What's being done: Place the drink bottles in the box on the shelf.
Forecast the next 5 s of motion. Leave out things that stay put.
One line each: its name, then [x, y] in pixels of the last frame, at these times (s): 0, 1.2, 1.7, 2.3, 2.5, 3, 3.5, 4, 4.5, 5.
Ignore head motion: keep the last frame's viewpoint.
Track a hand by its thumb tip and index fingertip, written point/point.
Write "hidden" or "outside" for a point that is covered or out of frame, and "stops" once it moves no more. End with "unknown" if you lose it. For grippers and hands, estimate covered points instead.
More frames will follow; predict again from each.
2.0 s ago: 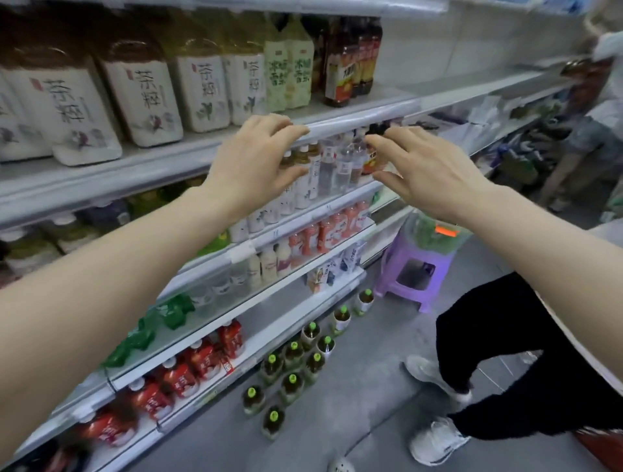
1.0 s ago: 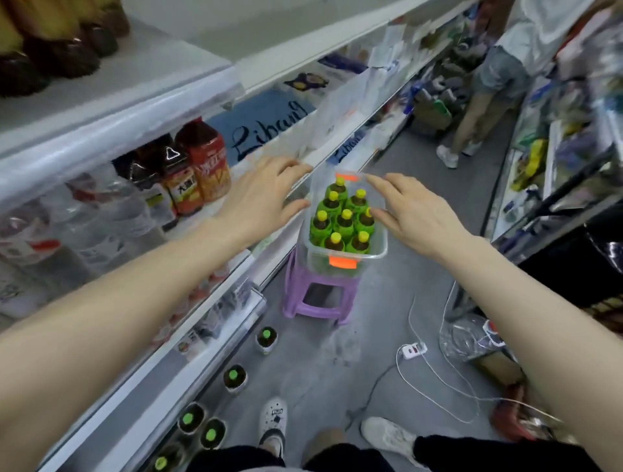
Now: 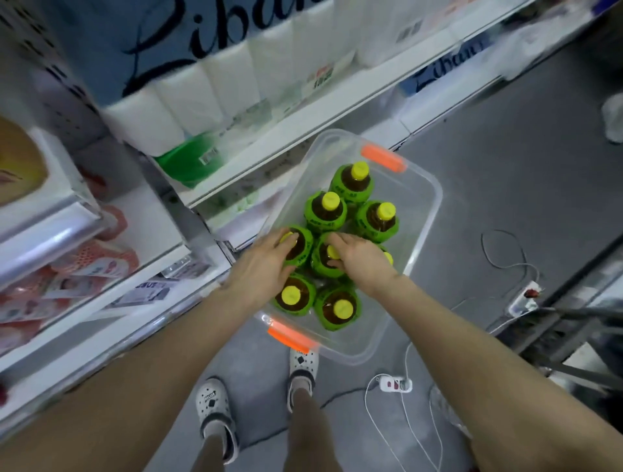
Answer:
green tea bottle with yellow cap: [328, 256] [295, 242] [269, 244] [214, 284] [65, 385] hidden hidden hidden hidden hidden
green tea bottle with yellow cap: [383, 261] [364, 261] [338, 260] [343, 246] [306, 263] hidden hidden hidden hidden hidden
left hand: [288, 270]/[292, 237] [315, 265]/[278, 222] [288, 259]/[254, 235] [238, 305]/[205, 260] [88, 432]/[81, 315] unknown
right hand: [333, 270]/[332, 248] [388, 259]/[361, 231] [355, 284]/[331, 238] [330, 275]/[351, 224] [267, 314]/[302, 224] unknown

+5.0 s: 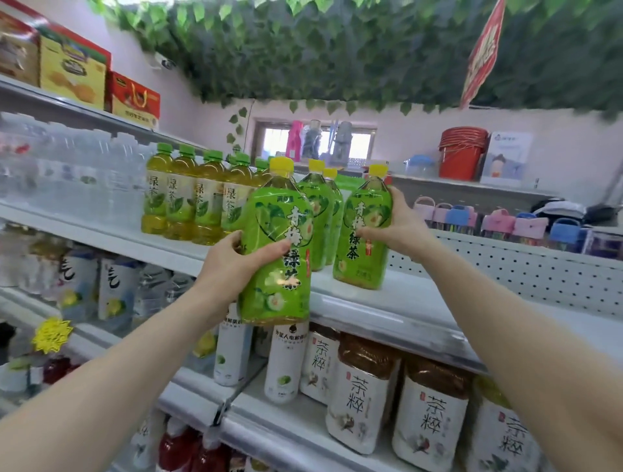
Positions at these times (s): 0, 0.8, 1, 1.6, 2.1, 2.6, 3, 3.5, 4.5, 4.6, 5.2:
green tea bottle with yellow cap: [276, 248] [317, 235] [339, 217] [354, 231] [354, 231] [352, 227] [355, 215] stops
green tea bottle with yellow cap: [364, 231] [360, 257] hidden hidden hidden hidden hidden hidden hidden hidden hidden
left hand: [293, 244]/[256, 231] [332, 239]/[313, 229] [331, 207]/[322, 200] [313, 241]/[310, 192] [310, 251]/[322, 197] [319, 248]/[325, 198] [406, 272]/[403, 230] outside unknown
right hand: [353, 234]/[385, 188] [317, 190]/[323, 183] [335, 169]/[344, 167] [341, 201]/[378, 169] [337, 261]/[355, 192] [340, 255]/[354, 193] [457, 280]/[464, 228] outside unknown

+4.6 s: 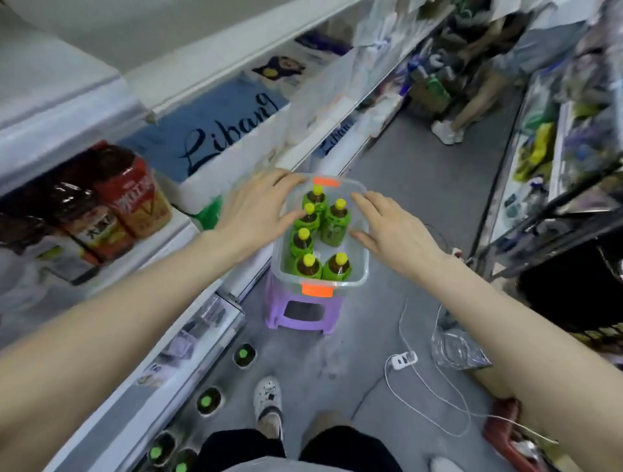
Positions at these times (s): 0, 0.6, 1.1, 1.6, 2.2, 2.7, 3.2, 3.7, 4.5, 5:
green tea bottle with yellow cap: [335, 223] [335, 223] [337, 218] [331, 218] [305, 239] [299, 239] [273, 270] outside hidden hidden
green tea bottle with yellow cap: [315, 199] [315, 199] [315, 199] [315, 199] [315, 199] [332, 190] [330, 213] outside hidden hidden
left hand: [304, 210]/[300, 177] [316, 238]/[309, 221] [317, 240]/[308, 224] [343, 206]/[328, 192] [317, 215]/[297, 223] [314, 218]/[289, 226] [299, 261]/[257, 259] outside unknown
right hand: [355, 236]/[359, 200] [352, 210]/[354, 192] [340, 202]/[347, 198] [332, 167]/[327, 172] [313, 205]/[315, 193] [328, 185]/[330, 178] [327, 190]/[329, 184] outside unknown

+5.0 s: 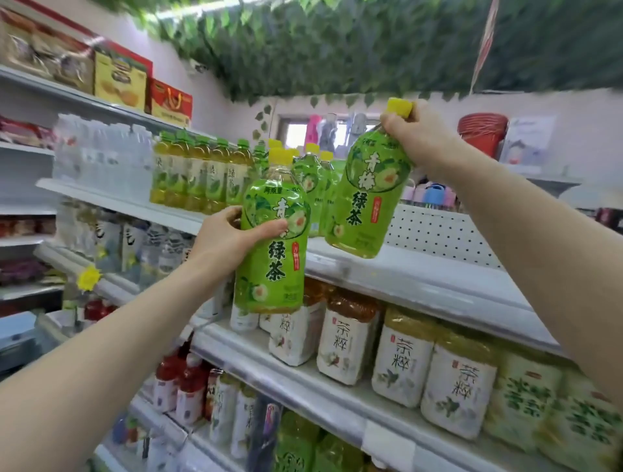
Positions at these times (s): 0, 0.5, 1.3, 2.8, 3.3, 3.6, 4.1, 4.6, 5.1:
green tea bottle with yellow cap: [274, 238] [245, 193] [247, 180] [316, 194] [320, 186] [320, 186] hidden hidden hidden
green tea bottle with yellow cap: [370, 185] [341, 199] [340, 199] hidden hidden hidden hidden hidden hidden
left hand: [289, 224]/[269, 212] [260, 184]/[258, 182] [261, 169]/[267, 172] [296, 220]/[302, 172] [303, 211]/[305, 174] [337, 227]/[341, 195] outside unknown
right hand: [377, 113]/[385, 122] [331, 146]/[349, 156] [330, 174]/[355, 148] [321, 214]/[335, 162] [335, 213]/[343, 170] [390, 245]/[397, 203] outside unknown

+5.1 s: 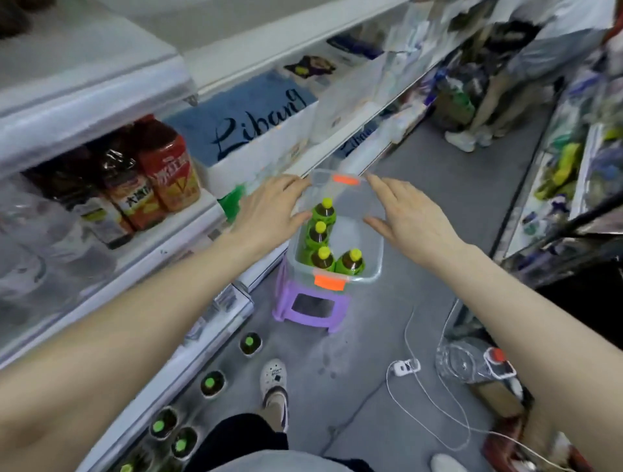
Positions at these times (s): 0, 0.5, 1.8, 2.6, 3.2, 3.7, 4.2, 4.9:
green tea bottle with yellow cap: [324, 213] [324, 213] [335, 185] [298, 241] [295, 236] [203, 326] hidden hidden
green tea bottle with yellow cap: [317, 236] [317, 236] hidden [318, 237] [341, 198] [289, 233] hidden hidden
left hand: [308, 211]/[307, 179] [318, 222]/[312, 206] [347, 198]/[322, 185] [316, 236]/[292, 246] [316, 232]/[285, 239] [257, 342]/[171, 336] unknown
right hand: [367, 220]/[372, 177] [356, 206]/[355, 184] [330, 148]/[326, 148] [332, 243]/[308, 229] [338, 202]/[334, 179] [290, 230]/[272, 170] unknown

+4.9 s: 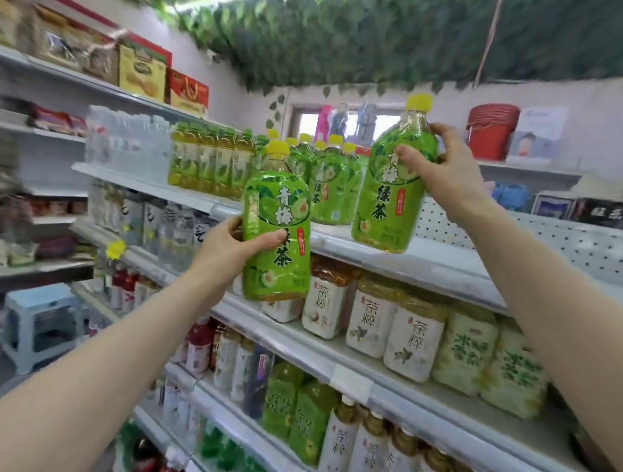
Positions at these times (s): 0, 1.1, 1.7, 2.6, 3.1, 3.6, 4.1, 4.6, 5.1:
green tea bottle with yellow cap: [276, 227] [270, 175] [287, 180] [333, 181] [342, 183] [340, 182] [349, 177] hidden hidden
green tea bottle with yellow cap: [395, 180] [367, 192] [332, 179] hidden hidden hidden hidden hidden hidden
left hand: [288, 238]/[268, 221] [282, 185]/[282, 179] [302, 185]/[305, 179] [321, 200]/[334, 156] [326, 203]/[336, 158] [327, 198]/[334, 162] [373, 234]/[382, 198] outside outside
right hand: [397, 148]/[420, 129] [358, 201]/[384, 161] [288, 151]/[320, 149] [334, 203]/[355, 146] [343, 208]/[363, 155] [347, 200]/[362, 157] [428, 237]/[433, 200] outside unknown

